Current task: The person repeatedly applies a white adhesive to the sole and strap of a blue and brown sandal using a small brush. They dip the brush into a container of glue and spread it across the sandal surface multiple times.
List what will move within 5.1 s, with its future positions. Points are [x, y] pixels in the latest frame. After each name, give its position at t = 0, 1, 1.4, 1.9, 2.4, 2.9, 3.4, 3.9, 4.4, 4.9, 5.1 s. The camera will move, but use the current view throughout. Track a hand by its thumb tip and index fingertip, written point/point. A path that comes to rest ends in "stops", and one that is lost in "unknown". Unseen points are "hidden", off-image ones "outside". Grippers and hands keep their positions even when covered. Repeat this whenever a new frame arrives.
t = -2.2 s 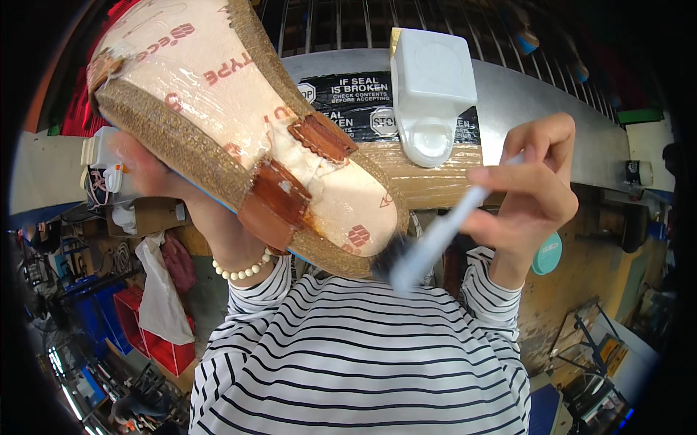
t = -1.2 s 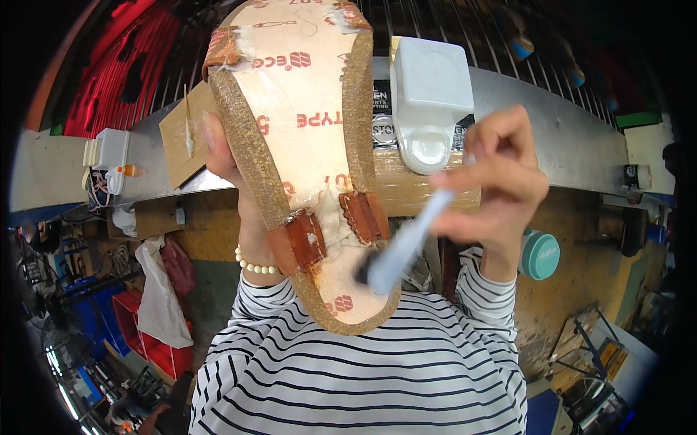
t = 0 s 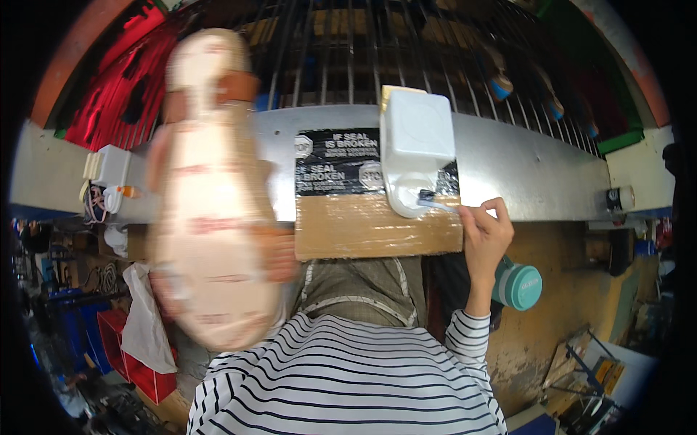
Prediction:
pale blue brush with black bristles: [446, 208] [477, 200] [455, 206] [472, 197] [449, 253] [436, 257] [431, 250] [444, 252] [454, 192] [452, 219] [426, 249]
blue and brown cork sandal: [218, 196] [363, 211] [326, 196] [352, 205] [323, 200] [325, 195] [310, 176] [334, 189] [191, 173] [273, 174] [301, 164]
left hand: [241, 167]/[168, 134] [331, 239]/[289, 100] [240, 220]/[226, 60] [330, 213]/[225, 87] [278, 123]/[159, 74] [307, 128]/[210, 81] [300, 126]/[238, 89] [325, 129]/[262, 90] [223, 171]/[196, 125] [288, 157]/[193, 93] [314, 154]/[212, 107]
right hand: [455, 208]/[463, 205] [462, 213]/[522, 150] [451, 216]/[489, 164] [454, 211]/[504, 148] [426, 277]/[474, 200] [418, 272]/[457, 212] [405, 259]/[442, 215] [421, 269]/[469, 207] [456, 201]/[470, 190] [449, 218]/[460, 208] [411, 268]/[445, 215]

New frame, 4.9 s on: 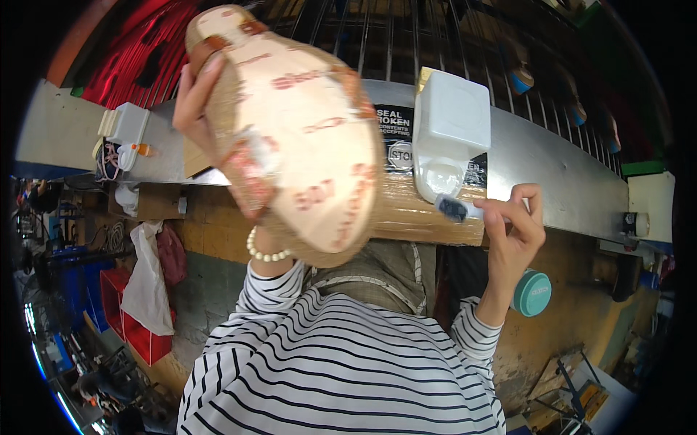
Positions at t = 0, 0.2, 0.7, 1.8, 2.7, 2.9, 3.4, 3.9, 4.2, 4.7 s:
pale blue brush with black bristles: [473, 211] [446, 237] [435, 266] [446, 220] [561, 158] [546, 174] [531, 171] [529, 173] [530, 170] [535, 163]
blue and brown cork sandal: [292, 136] [323, 130] [320, 136] [368, 158] [295, 63] [351, 44] [427, 24] [437, 17] stops
blue and brown cork sandal: [518, 69] [518, 69] [518, 69] [518, 69] [518, 69] [518, 69] [518, 69] [536, 39] [574, 35] [294, 133]
left hand: [311, 117]/[214, 44] [340, 120]/[233, 61] [343, 111]/[246, 53] [385, 123]/[331, 75] [267, 75]/[322, 52] [352, 38]/[376, 41] [416, 32]/[434, 40] [527, 81]/[514, 79] [513, 50]/[512, 53] [265, 129]/[357, 79]
right hand: [470, 209]/[482, 200] [428, 255]/[471, 204] [418, 275]/[464, 229] [444, 229]/[480, 189] [556, 166]/[559, 170] [541, 179]/[540, 181] [530, 176]/[533, 179] [527, 179]/[533, 180] [530, 175]/[533, 177] [537, 173]/[532, 175]

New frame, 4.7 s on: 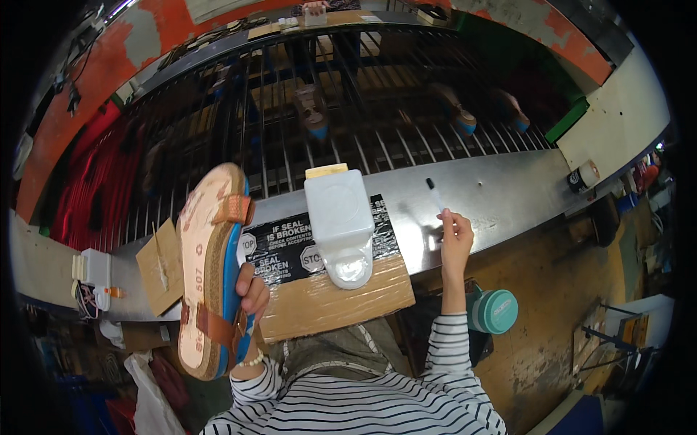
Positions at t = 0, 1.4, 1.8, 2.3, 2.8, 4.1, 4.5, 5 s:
pale blue brush with black bristles: [439, 202] [382, 264] [339, 312] [352, 273] [373, 299] [379, 316] [384, 327] [385, 344]
blue and brown cork sandal: [216, 272] [182, 310] [256, 305] [288, 315] [303, 317] [302, 333] [301, 330] [281, 330]
left hand: [181, 292]/[229, 230] [154, 337]/[180, 271] [233, 361]/[238, 263] [293, 397]/[244, 266] [310, 407]/[267, 284] [293, 395]/[273, 277] [293, 388]/[283, 271] [254, 347]/[247, 234]
right hand: [444, 211]/[442, 213] [397, 260]/[405, 258] [333, 328]/[356, 272] [358, 284]/[386, 247] [359, 312]/[398, 250] [375, 331]/[409, 270] [375, 332]/[404, 269] [383, 351]/[408, 300]

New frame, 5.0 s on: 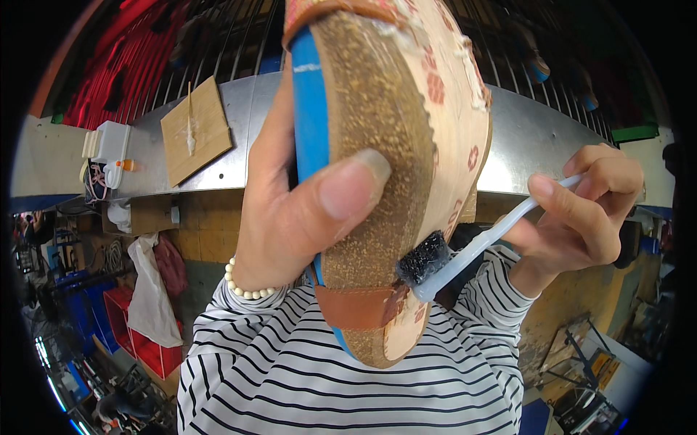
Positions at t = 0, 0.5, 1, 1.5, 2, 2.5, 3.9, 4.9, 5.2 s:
pale blue brush with black bristles: [490, 235] [492, 209] [492, 204] [490, 232] [478, 164] [479, 197] [439, 232] [465, 163] [466, 180]
blue and brown cork sandal: [381, 174] [356, 160] [352, 157] [366, 164] [219, 159] [250, 116] [289, 146] [125, 114] [191, 130]
left hand: [357, 178]/[344, 53] [280, 82]/[277, 7] [254, 89]/[254, 11] [256, 132]/[240, 32] [110, 123]/[199, 69] [134, 102]/[175, 56] [177, 129]/[227, 61] [78, 205]/[81, 47] [139, 145]/[159, 47]
right hand: [478, 247]/[538, 183] [493, 212]/[526, 162] [487, 216]/[532, 157] [469, 246]/[515, 182] [479, 170]/[495, 160] [471, 200]/[485, 180] [430, 257]/[460, 190] [468, 175]/[482, 168] [475, 182]/[485, 180]

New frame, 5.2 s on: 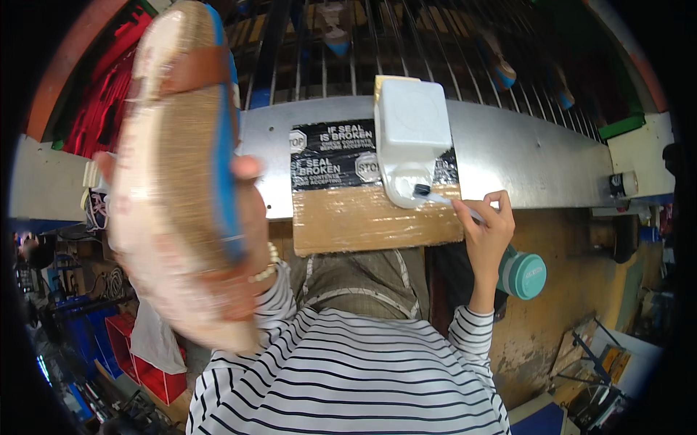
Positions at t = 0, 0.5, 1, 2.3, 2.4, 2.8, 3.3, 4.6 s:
pale blue brush with black bristles: [446, 201] [443, 202] [518, 174] [465, 216] [462, 227] [446, 275] [428, 234] [447, 209]
blue and brown cork sandal: [183, 179] [335, 175] [371, 206] [349, 204] [344, 201] [340, 191] [324, 190] [252, 182]
left hand: [141, 196]/[150, 100] [290, 254]/[221, 95] [310, 291]/[218, 113] [269, 240]/[202, 77] [239, 229]/[205, 66] [221, 189]/[213, 66] [236, 161]/[226, 76] [285, 112]/[172, 100]
right hand: [456, 202]/[466, 199] [438, 216]/[493, 167] [506, 182]/[563, 132] [452, 218]/[500, 151] [444, 231]/[489, 162] [428, 257]/[474, 202] [421, 244]/[461, 191] [443, 211]/[453, 202]

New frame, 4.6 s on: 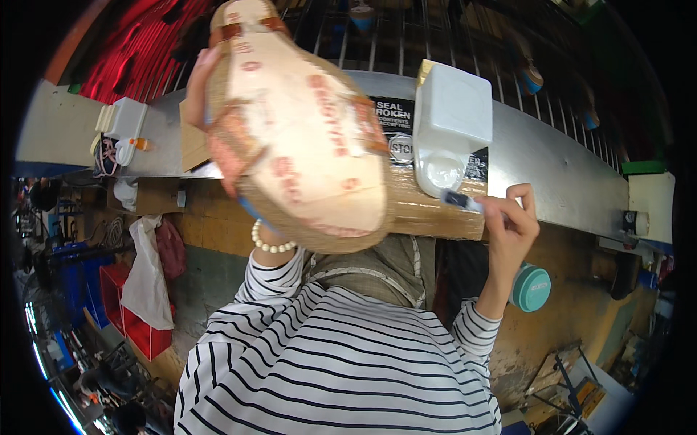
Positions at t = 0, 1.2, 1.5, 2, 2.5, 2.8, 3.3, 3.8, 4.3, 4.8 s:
pale blue brush with black bristles: [475, 204] [463, 206] [466, 250] [449, 247] [489, 202] [414, 87] [565, 163] [538, 183] [536, 187] [534, 187]
blue and brown cork sandal: [294, 136] [389, 181] [392, 199] [402, 240] [371, 227] [403, 223] [310, 90] [402, 24] [410, 22] outside
left hand: [341, 71]/[220, 32] [402, 156]/[356, 60] [413, 190]/[392, 90] [409, 273]/[437, 177] [373, 326]/[434, 225] [408, 292]/[432, 240] [265, 94]/[328, 71] [400, 25]/[422, 38] [400, 28]/[417, 34] outside
right hand: [471, 206]/[482, 200] [459, 215]/[498, 164] [446, 262]/[492, 196] [436, 265]/[466, 181] [495, 190]/[483, 153] [480, 146]/[448, 152] [577, 163]/[559, 161] [540, 186]/[526, 187] [538, 189]/[524, 192] [536, 189]/[522, 194]

